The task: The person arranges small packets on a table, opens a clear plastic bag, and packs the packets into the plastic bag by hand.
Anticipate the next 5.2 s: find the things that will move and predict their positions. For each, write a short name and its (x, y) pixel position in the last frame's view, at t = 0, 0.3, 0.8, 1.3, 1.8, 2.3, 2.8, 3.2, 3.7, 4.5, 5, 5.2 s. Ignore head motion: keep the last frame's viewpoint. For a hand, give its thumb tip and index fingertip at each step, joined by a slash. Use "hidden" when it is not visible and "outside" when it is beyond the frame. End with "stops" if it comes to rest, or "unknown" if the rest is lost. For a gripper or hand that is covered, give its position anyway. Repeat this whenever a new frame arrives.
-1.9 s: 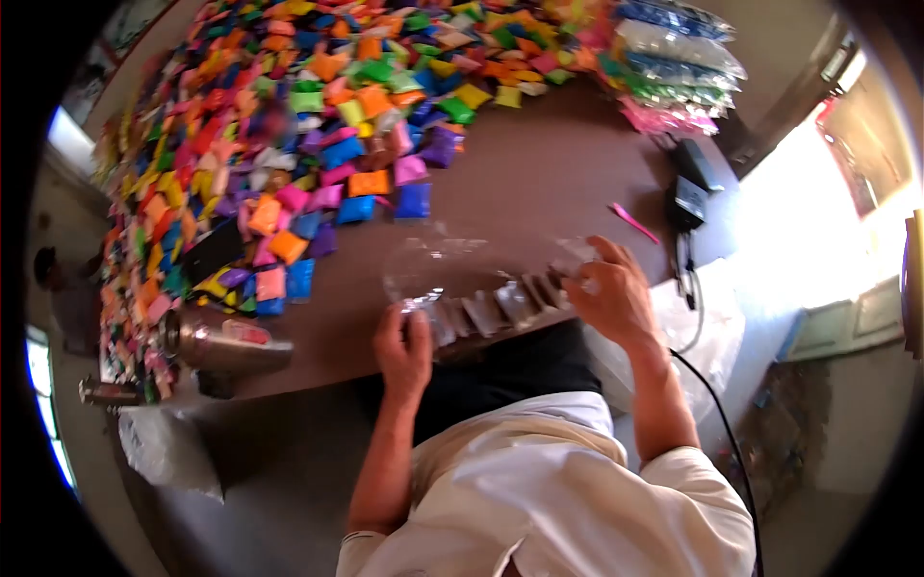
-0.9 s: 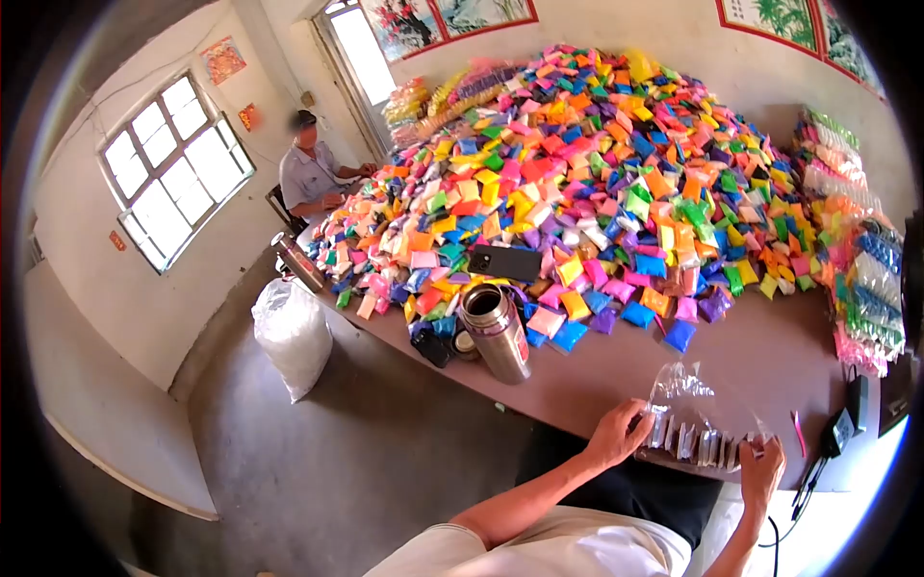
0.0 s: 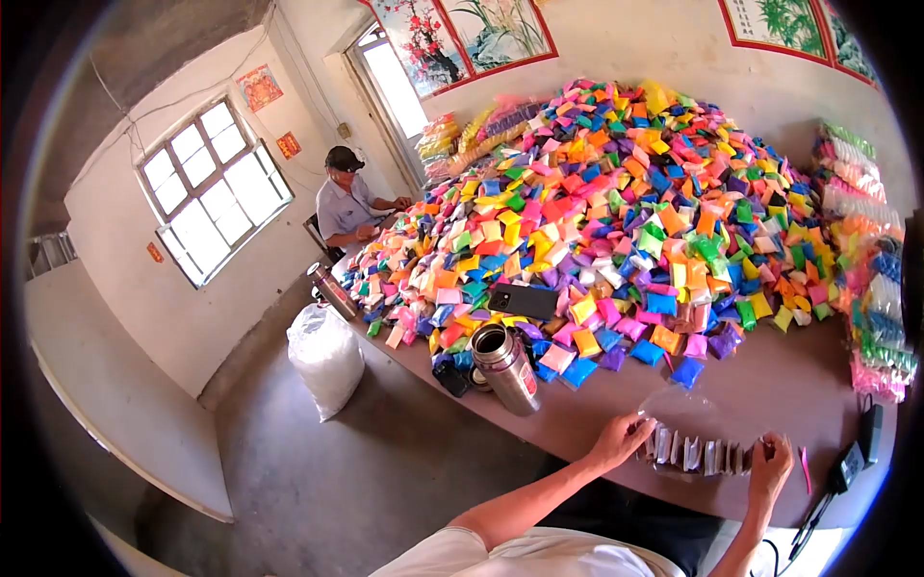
right hand: (762, 446)/(765, 442) (759, 441)/(763, 436) (758, 447)/(760, 437) (758, 448)/(759, 439) (761, 444)/(762, 434) (746, 451)/(763, 434) (744, 449)/(756, 430) (723, 452)/(750, 427) (729, 452)/(746, 431) (723, 454)/(745, 441) (673, 464)/(692, 436) (666, 474)/(684, 436)

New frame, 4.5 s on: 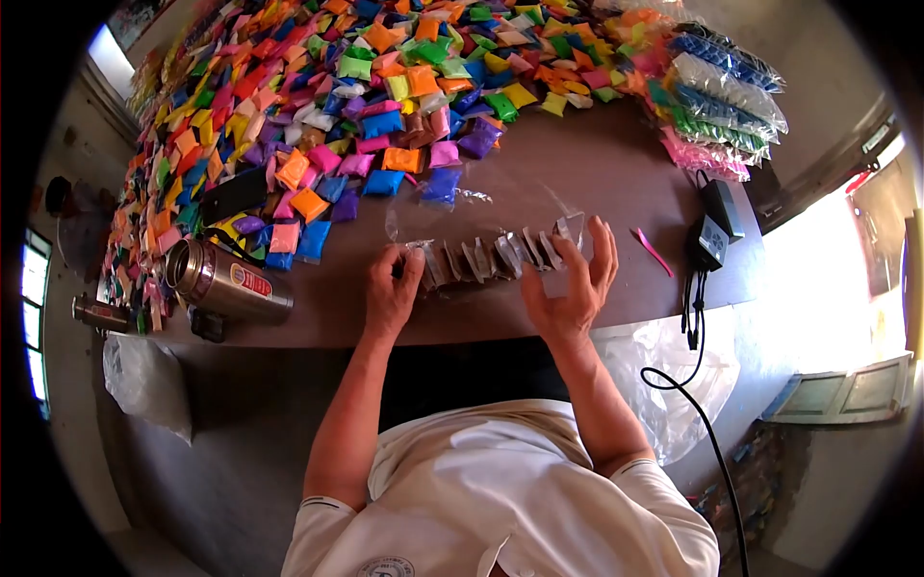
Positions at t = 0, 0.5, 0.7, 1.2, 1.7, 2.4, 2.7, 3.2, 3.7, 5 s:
clear plastic bag of brown packets: (488, 255) (487, 253) (483, 253) (485, 250) (476, 253) (472, 259) stops
left hand: (420, 252)/(411, 264) (418, 252)/(410, 265) (418, 252)/(411, 263) (402, 248)/(407, 256) (391, 249)/(399, 258) (380, 249)/(395, 256) stops
right hand: (532, 265)/(554, 240) (471, 299)/(476, 256) (470, 314)/(463, 261) (460, 285)/(437, 253) (443, 290)/(415, 257) (428, 296)/(403, 260) (423, 302)/(399, 261) (422, 301)/(404, 265) (556, 245)/(549, 231) (545, 265)/(542, 242)

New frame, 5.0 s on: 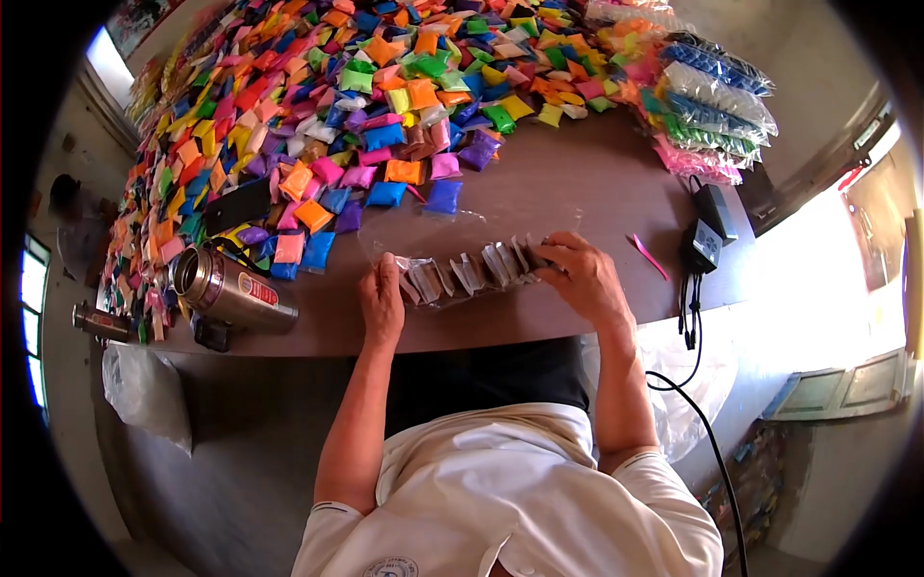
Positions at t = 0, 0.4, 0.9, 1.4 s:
right hand: (545, 272)/(543, 250) (546, 277)/(544, 250) (508, 306)/(494, 277) (493, 288)/(492, 277)

